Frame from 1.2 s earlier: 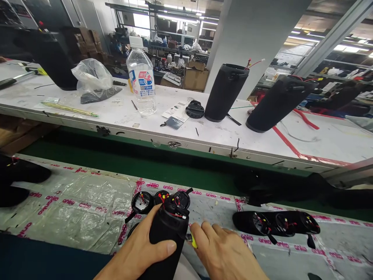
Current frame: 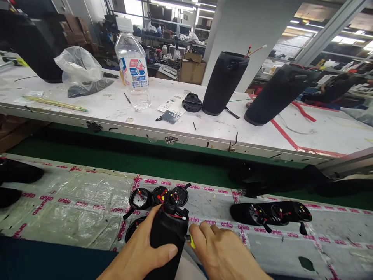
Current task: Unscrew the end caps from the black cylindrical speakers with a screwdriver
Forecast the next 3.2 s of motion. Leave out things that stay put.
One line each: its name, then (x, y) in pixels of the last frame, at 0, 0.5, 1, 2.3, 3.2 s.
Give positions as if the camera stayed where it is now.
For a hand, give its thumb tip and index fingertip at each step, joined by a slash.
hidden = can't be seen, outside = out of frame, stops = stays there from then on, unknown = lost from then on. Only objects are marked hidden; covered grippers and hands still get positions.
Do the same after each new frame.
yellow and black utility knife: (192, 243) (198, 232) (191, 235) (194, 234) (192, 236)
left hand: (174, 244)/(167, 205) (175, 233)/(175, 208) (177, 235)/(173, 203) (178, 234)/(176, 204) (178, 235)/(169, 203)
right hand: (205, 244)/(194, 239) (198, 234)/(195, 231) (195, 234)/(192, 234) (194, 238)/(194, 238) (203, 241)/(194, 237)

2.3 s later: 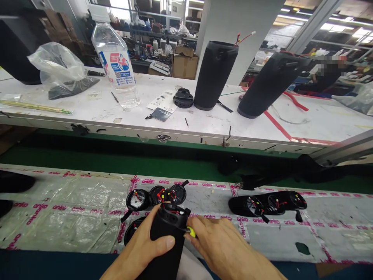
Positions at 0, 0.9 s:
left hand: (173, 235)/(172, 204) (174, 236)/(165, 203)
right hand: (192, 236)/(192, 236) (201, 239)/(191, 235)

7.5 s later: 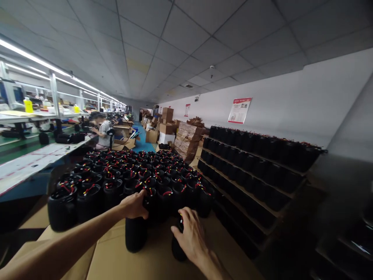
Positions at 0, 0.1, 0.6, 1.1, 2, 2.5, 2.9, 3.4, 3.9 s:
black cylindrical speaker: (135, 232) (135, 232) (139, 237) (178, 218) (180, 214) (182, 217) (183, 214) stops
black cylindrical speaker: (180, 240) (182, 238) (200, 210) (200, 213) (199, 207) (198, 209) (199, 209) stops
right hand: (178, 227)/(178, 212) (181, 231)/(181, 211) (195, 204)/(198, 191) (202, 205)/(203, 193) (195, 201)/(195, 189) (201, 192)/(204, 189) (201, 193)/(203, 190) (210, 189)/(213, 187) (210, 190)/(214, 189)

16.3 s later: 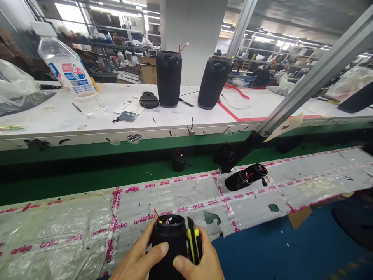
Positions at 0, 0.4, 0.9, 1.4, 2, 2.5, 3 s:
yellow and black utility knife: (194, 240) (201, 236) (191, 247) (193, 250) (199, 251) (196, 242) (192, 244)
black cylindrical speaker: (170, 247) (160, 252) (164, 257) (164, 257) (166, 261) (166, 258) (158, 258)
left hand: (165, 237)/(165, 216) (162, 244)/(170, 221) (164, 249)/(171, 220) (170, 251)/(177, 231) (172, 251)/(175, 222) (167, 253)/(149, 208) (161, 239)/(165, 221)
right hand: (172, 262)/(185, 233) (193, 243)/(191, 231) (188, 254)/(189, 244) (191, 257)/(190, 250) (195, 253)/(192, 252) (185, 244)/(185, 235) (187, 252)/(184, 236)

